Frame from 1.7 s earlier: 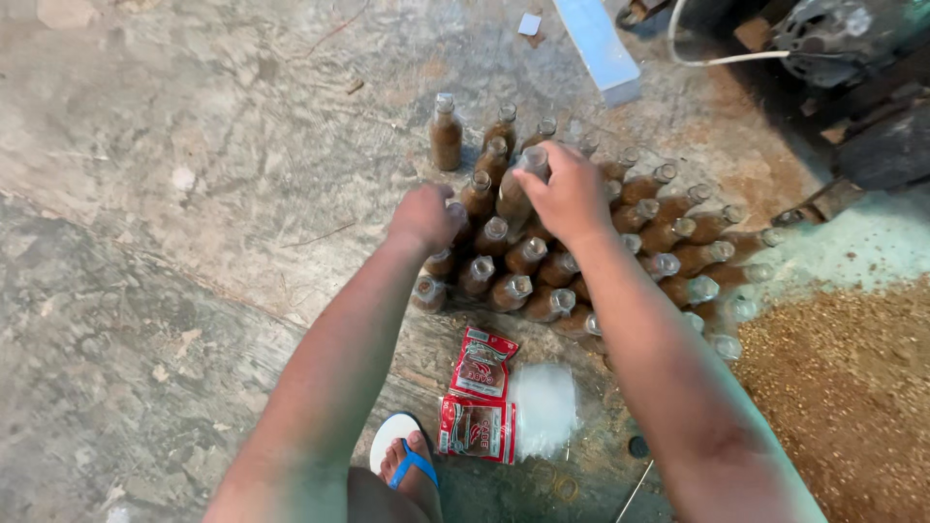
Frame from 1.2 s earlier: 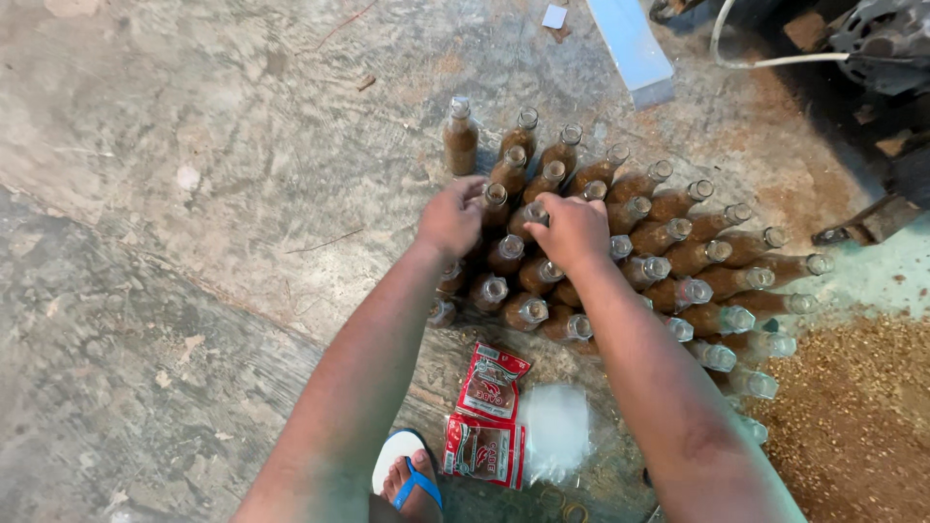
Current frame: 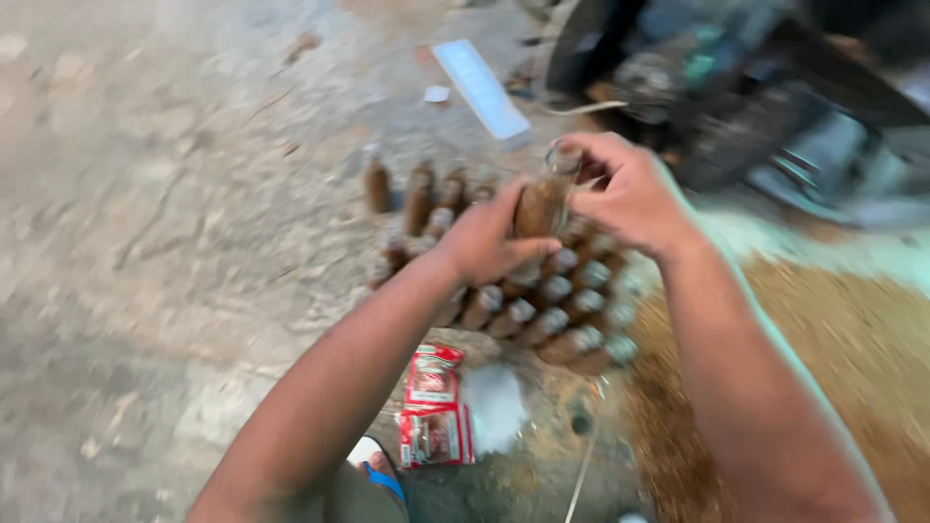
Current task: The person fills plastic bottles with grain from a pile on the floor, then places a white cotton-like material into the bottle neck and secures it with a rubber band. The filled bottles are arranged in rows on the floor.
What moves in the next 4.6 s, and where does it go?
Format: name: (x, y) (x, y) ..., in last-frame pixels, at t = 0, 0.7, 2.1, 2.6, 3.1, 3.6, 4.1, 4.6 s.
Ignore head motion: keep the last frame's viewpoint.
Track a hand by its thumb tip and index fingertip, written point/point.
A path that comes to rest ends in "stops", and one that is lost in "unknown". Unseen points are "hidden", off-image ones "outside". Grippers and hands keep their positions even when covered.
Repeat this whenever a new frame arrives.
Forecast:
grain-filled clear bottle: (543, 203) (636, 437) (603, 425) (574, 431) stops
small clear plastic sheet: hidden hidden hidden hidden hidden (500, 416) (560, 425) (609, 437)
left hand: (561, 247)/(532, 182) (565, 430)/(553, 414) (523, 416)/(516, 404) (490, 401)/(485, 394) (473, 417)/(469, 409) (484, 440)/(485, 408) (546, 428)/(547, 424) (625, 447)/(621, 430)
right hand: (575, 200)/(558, 142) (655, 431)/(672, 422) (623, 425)/(636, 424) (586, 435)/(598, 425) (508, 435)/(500, 419) (502, 440)/(506, 435) (582, 444)/(572, 447) (617, 442)/(606, 441)

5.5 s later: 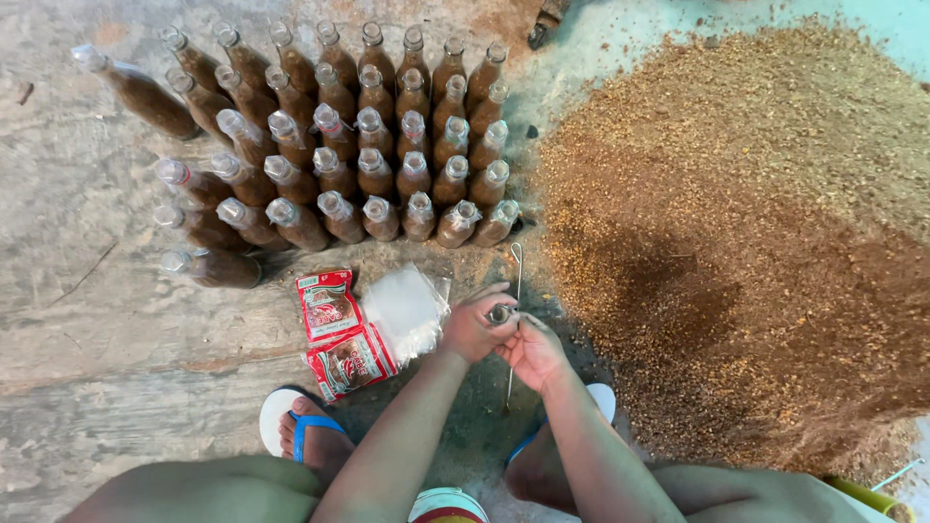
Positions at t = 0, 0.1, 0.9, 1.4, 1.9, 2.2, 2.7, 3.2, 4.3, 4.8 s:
grain-filled clear bottle: (498, 314) (497, 317) (501, 322) (468, 308) (441, 320) (445, 332) (458, 342) (473, 343) (507, 335) (487, 359)
small clear plastic sheet: (503, 312) (501, 315) (499, 316) (467, 297) (437, 307) (438, 317) (442, 324) (458, 353) (502, 376) (460, 362)
yellow rubber band: hidden hidden hidden hidden (466, 366) (477, 349) hidden hidden (479, 406) (528, 365)
left hand: (518, 324)/(514, 303) (519, 317)/(514, 311) (512, 304)/(515, 305) (484, 304)/(471, 306) (458, 318)/(445, 321) (458, 327)/(445, 331) (474, 341)/(457, 346) (494, 378)/(475, 366) (510, 403)/(496, 377) (506, 385)/(489, 388)
right hand: (512, 313)/(507, 316) (507, 316)/(506, 317) (491, 327)/(504, 311) (464, 364)/(466, 366) (460, 366)/(464, 367) (471, 353)/(473, 347) (446, 420)/(462, 344) (448, 385)/(462, 345) (484, 445)/(478, 383) (544, 383)/(552, 389)

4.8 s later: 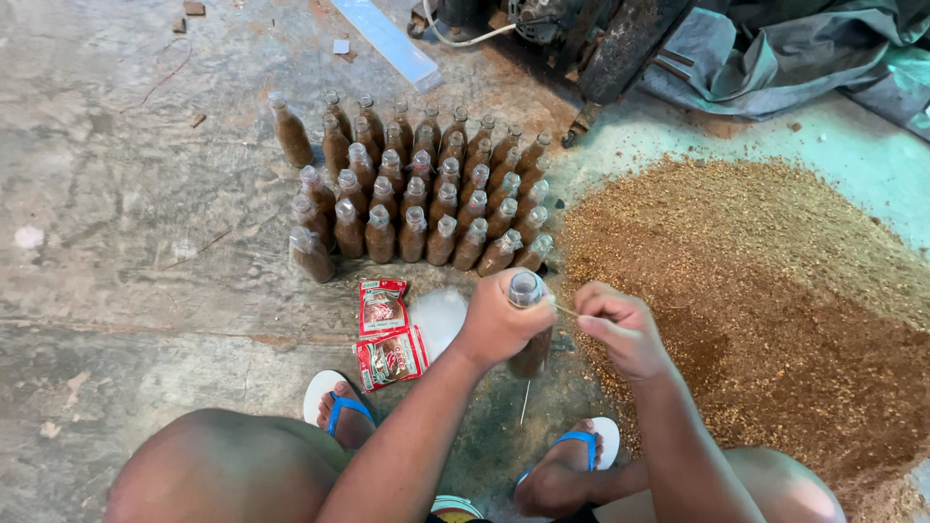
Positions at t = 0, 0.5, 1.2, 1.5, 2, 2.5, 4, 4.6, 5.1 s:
grain-filled clear bottle: (527, 328) (522, 327) (537, 301) (515, 315) (511, 319) (536, 329) (528, 337) (540, 348) (482, 307)
small clear plastic sheet: (525, 288) (508, 270) (544, 292) (557, 303) (566, 319) (574, 337) (563, 332) (553, 336) (504, 285)
yellow rubber band: (567, 309) (582, 297) (580, 291) (566, 299) (552, 316) (559, 334) (548, 322) (538, 336) hidden
left hand: (555, 305)/(543, 309) (536, 290)/(533, 292) (566, 300)/(545, 300) (558, 312)/(546, 310) (559, 329)/(541, 319) (588, 354)/(557, 335) (560, 346)/(554, 286) (570, 364)/(563, 282) (528, 312)/(507, 243)
right hand: (578, 321)/(582, 330) (683, 302)/(673, 335) (558, 304)/(584, 268) (547, 322)/(556, 288) (547, 334)/(555, 304) (565, 362)/(575, 319) (549, 347)/(544, 317) (540, 354)/(538, 317) (501, 308)/(496, 267)

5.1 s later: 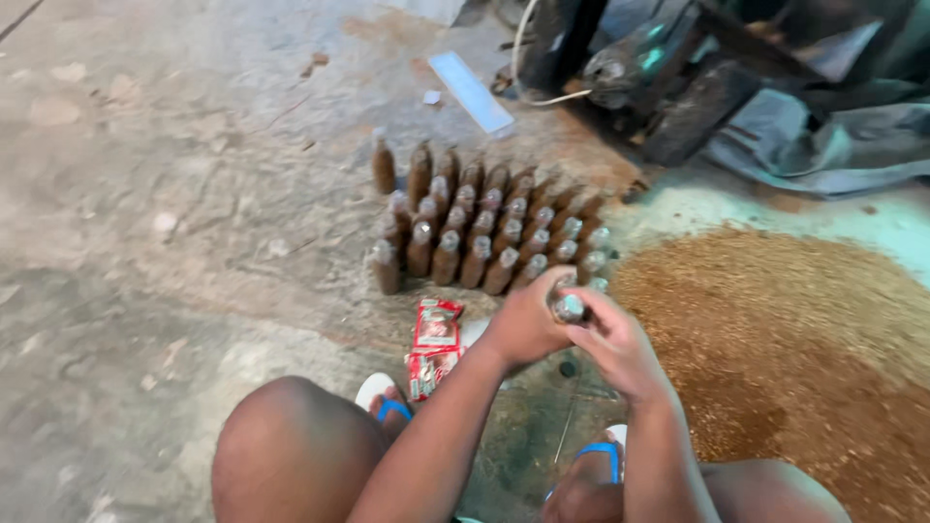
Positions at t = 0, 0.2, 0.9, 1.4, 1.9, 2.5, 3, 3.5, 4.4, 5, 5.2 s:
grain-filled clear bottle: (552, 317) (532, 270) (406, 142) (407, 182) (425, 186) stops
grain-filled clear bottle: (418, 182) (418, 182) (418, 182) (418, 182) (418, 182) (435, 136) (576, 204) (622, 328) (593, 359) stops
small clear plastic sheet: (570, 307) (548, 250) (418, 133) (413, 184) (414, 177) stops
left hand: (590, 333)/(575, 272) (562, 271)/(544, 204) (381, 178)/(384, 179) (394, 156)/(405, 176) (390, 165)/(402, 176) (442, 147)/(418, 110) (575, 218)/(573, 175) (644, 335)/(645, 301) (553, 336)/(551, 333) (553, 331)/(548, 326) (547, 332)/(542, 328)
right hand: (564, 328)/(563, 291) (531, 271)/(540, 243) (409, 148)/(416, 130) (414, 193)/(410, 177) (420, 170)/(418, 153) (431, 115)/(430, 98) (571, 182)/(582, 160) (653, 321)/(656, 283) (592, 350)/(606, 347) stops

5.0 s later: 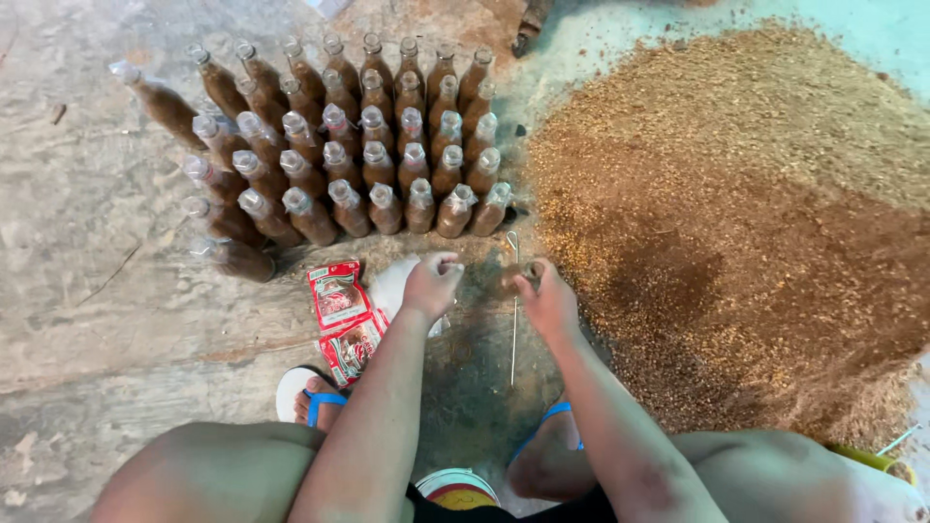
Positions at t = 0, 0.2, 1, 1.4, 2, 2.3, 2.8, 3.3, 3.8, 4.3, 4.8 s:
grain-filled clear bottle: (519, 278) (518, 279) (485, 294) (485, 285) (488, 287) (488, 287) (488, 287) (488, 287) (495, 288) (495, 294) (499, 294)
small clear plastic sheet: hidden hidden hidden hidden hidden hidden (495, 267) (515, 272) (501, 282) stops
left hand: (463, 269)/(458, 261) (457, 271)/(452, 264) (425, 271)/(424, 262) (397, 280)/(396, 273) (364, 297)/(364, 293) (397, 328)/(389, 294) (468, 277)/(468, 267) (518, 295)/(515, 272) (513, 289)/(507, 276) (515, 286)/(514, 268) (515, 291)/(511, 275)
right hand: (516, 278)/(531, 269) (515, 277)/(531, 266) (484, 295)/(498, 279) (479, 291)/(496, 257) (424, 317)/(424, 314) (416, 315)/(425, 319) (516, 282)/(510, 288) (515, 284)/(509, 288) (506, 290)/(505, 289) (509, 289)/(505, 283) (505, 291)/(501, 279)

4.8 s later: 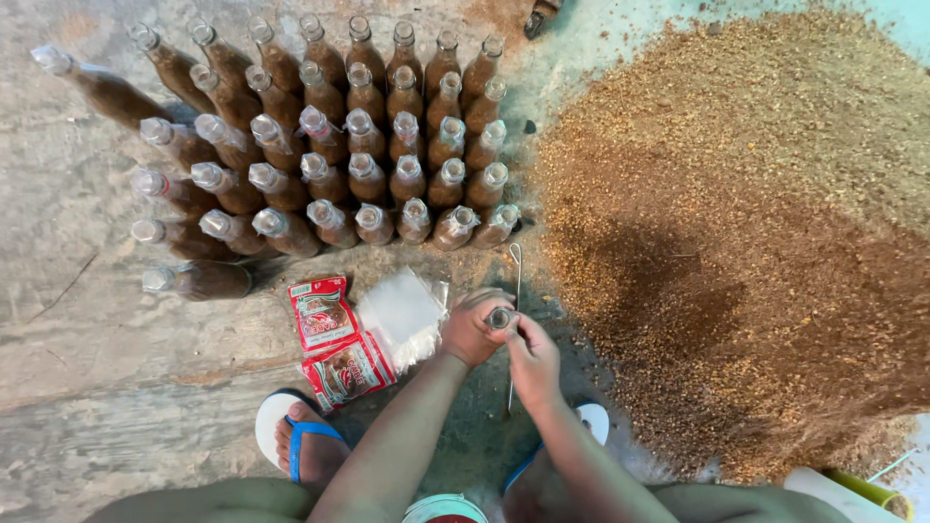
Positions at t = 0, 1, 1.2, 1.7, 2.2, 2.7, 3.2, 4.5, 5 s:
grain-filled clear bottle: (498, 318) (475, 293) (439, 297) (434, 307) (462, 324) (497, 342) (528, 361) (532, 424) (541, 409)
small clear plastic sheet: (500, 317) (474, 286) (439, 285) (429, 302) (448, 319) (504, 390) (541, 413) (503, 439) (554, 467)
yellow rubber band: hidden hidden hidden (463, 369) (473, 380) (489, 399) (525, 441) (635, 443) (623, 451)
left hand: (517, 326)/(513, 308) (500, 294)/(488, 290) (461, 287)/(450, 295) (455, 313)/(442, 319) (486, 330)/(461, 333) (543, 421)/(521, 398) (565, 449)/(537, 410) (559, 481)/(556, 469) (601, 506)/(566, 484)
right hand: (506, 329)/(503, 313) (518, 340)/(512, 325) (462, 375)/(462, 365) (460, 372)/(469, 370) (508, 357)/(495, 337) (506, 470)/(513, 413) (550, 491)/(528, 427) (808, 505)/(781, 519) (692, 448)/(715, 374)

